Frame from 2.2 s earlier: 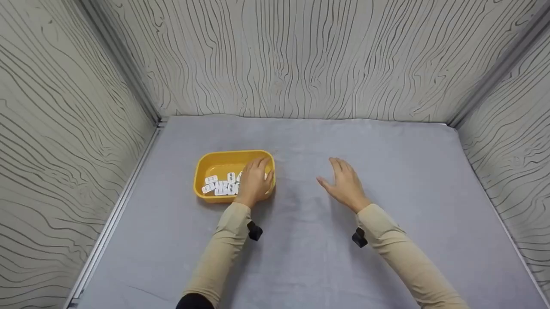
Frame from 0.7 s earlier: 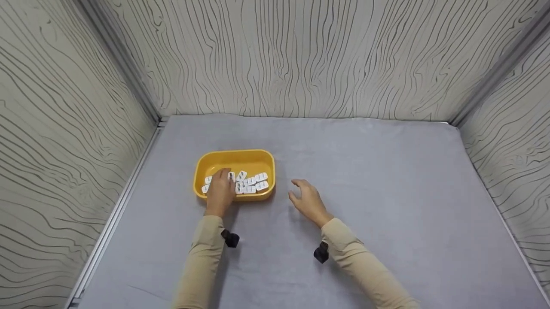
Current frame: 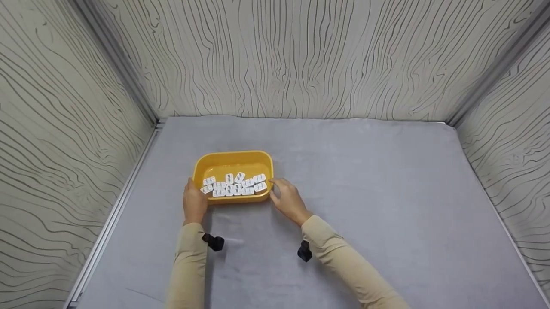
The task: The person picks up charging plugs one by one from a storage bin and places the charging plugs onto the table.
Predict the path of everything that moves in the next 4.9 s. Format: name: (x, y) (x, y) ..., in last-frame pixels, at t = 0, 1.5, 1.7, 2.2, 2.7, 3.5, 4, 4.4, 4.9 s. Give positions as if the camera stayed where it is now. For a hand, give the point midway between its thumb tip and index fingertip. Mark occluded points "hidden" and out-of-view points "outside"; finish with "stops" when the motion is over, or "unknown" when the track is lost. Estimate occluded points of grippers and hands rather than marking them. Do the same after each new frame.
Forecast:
yellow plastic storage bin: (233, 176) (252, 173) (265, 173) (284, 170) (289, 170) stops
white charging plug: (260, 179) (260, 179) (260, 179) hidden hidden hidden hidden hidden (314, 175)
left hand: (204, 192) (221, 195) (234, 192) (255, 188) (260, 185) stops
right hand: (277, 193) (286, 186) (294, 184) (313, 180) (319, 185) (319, 185) (319, 187) (322, 187) (322, 183)

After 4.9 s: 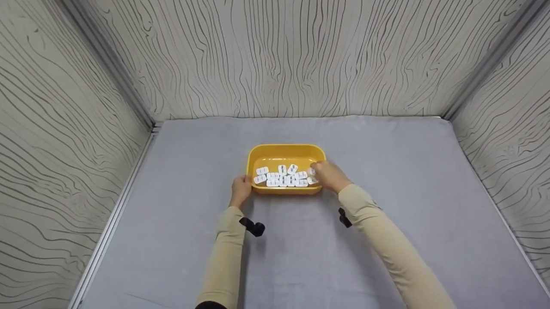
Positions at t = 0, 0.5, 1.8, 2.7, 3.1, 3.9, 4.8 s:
white charging plug: (311, 172) (314, 170) (323, 162) (333, 167) stops
right hand: (320, 181) (324, 178) (334, 171) (344, 175) (343, 177) (340, 180) (339, 185)

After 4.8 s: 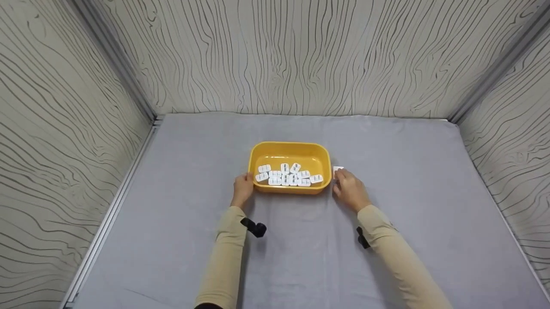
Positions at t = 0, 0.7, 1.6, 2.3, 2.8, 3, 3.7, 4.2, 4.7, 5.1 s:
right hand: (342, 186) (340, 180) (323, 182) (320, 184) (321, 189) (321, 189) (321, 190) (319, 189) (321, 185) (323, 184)

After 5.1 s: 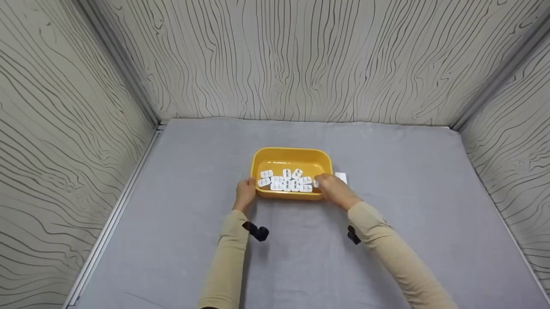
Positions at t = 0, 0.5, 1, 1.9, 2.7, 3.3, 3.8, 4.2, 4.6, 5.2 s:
white charging plug: (316, 183) (316, 183) (318, 180) (322, 178) (333, 174) (344, 175) (351, 177) stops
right hand: (324, 190) (324, 190) (326, 188) (331, 187) (342, 184) (354, 184) (360, 186) stops

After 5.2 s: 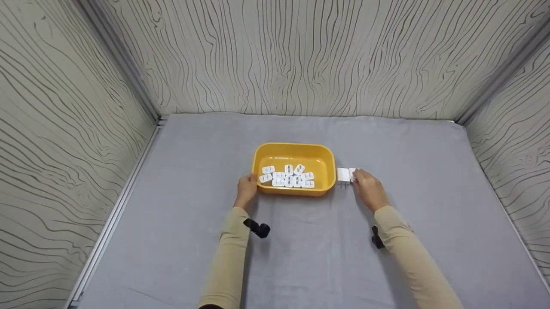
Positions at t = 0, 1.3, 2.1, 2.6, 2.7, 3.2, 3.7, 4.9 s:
right hand: (361, 184) (355, 187) (341, 183) (330, 184) (329, 184) (320, 184) stops

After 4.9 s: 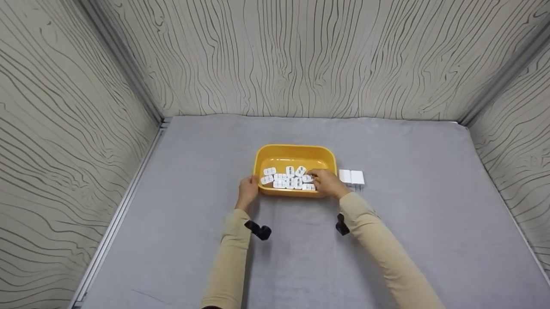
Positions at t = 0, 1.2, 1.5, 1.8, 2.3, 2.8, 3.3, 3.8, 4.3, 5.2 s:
white charging plug: (308, 179) (311, 175) (313, 175) (314, 176) (314, 177) (316, 177) (321, 175) (329, 172) (340, 170) (353, 173)
right hand: (317, 185) (319, 184) (319, 183) (319, 185) (320, 185) (323, 185) (328, 183) (336, 180) (346, 180) (361, 183)

